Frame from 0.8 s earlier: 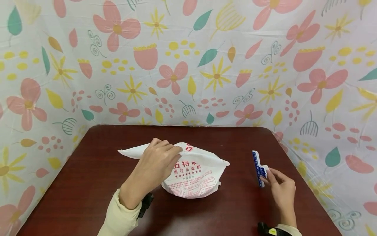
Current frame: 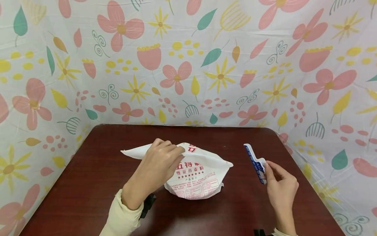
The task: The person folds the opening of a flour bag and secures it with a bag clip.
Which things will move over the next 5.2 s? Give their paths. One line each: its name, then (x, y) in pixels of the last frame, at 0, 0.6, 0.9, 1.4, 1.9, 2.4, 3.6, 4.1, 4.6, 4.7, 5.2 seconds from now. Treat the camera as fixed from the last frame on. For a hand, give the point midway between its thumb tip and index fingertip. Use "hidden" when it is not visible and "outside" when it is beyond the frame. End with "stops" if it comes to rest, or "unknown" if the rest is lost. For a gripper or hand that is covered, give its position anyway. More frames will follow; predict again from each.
white and blue bag clip: (256, 164) (254, 160) (251, 162) (247, 164) (249, 162) (247, 166) (217, 161) (209, 159) stops
right hand: (271, 162) (267, 162) (263, 164) (258, 166) (258, 167) (255, 170) (234, 165) (226, 162) (219, 163) (219, 162) (222, 161)

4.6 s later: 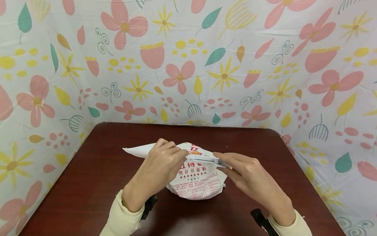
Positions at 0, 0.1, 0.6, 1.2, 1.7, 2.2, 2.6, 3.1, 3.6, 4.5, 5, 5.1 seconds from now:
left hand: (190, 157) (190, 157) (195, 158) (190, 158) (194, 156) (192, 157) (191, 157) (194, 157) (197, 156) (195, 156) (200, 164) (203, 170)

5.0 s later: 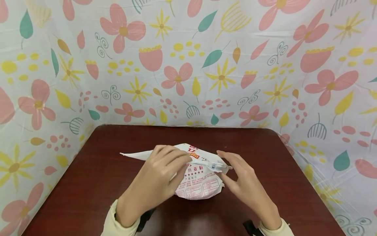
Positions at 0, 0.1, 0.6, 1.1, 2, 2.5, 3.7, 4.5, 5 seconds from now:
white flour bag with red print: (193, 172) (193, 172) (193, 172) (193, 172) (192, 171) (191, 171) (191, 159) (190, 143) (190, 134)
white and blue bag clip: (209, 165) (209, 165) (209, 165) (209, 165) (209, 165) (209, 165) (208, 150) (205, 131) (206, 124)
left hand: (195, 163) (197, 169) (193, 182) (175, 189) (185, 185) (186, 184) (185, 171) (185, 152) (186, 144)
right hand: (224, 163) (225, 164) (236, 171) (235, 177) (219, 182) (219, 182) (218, 171) (216, 153) (215, 145)

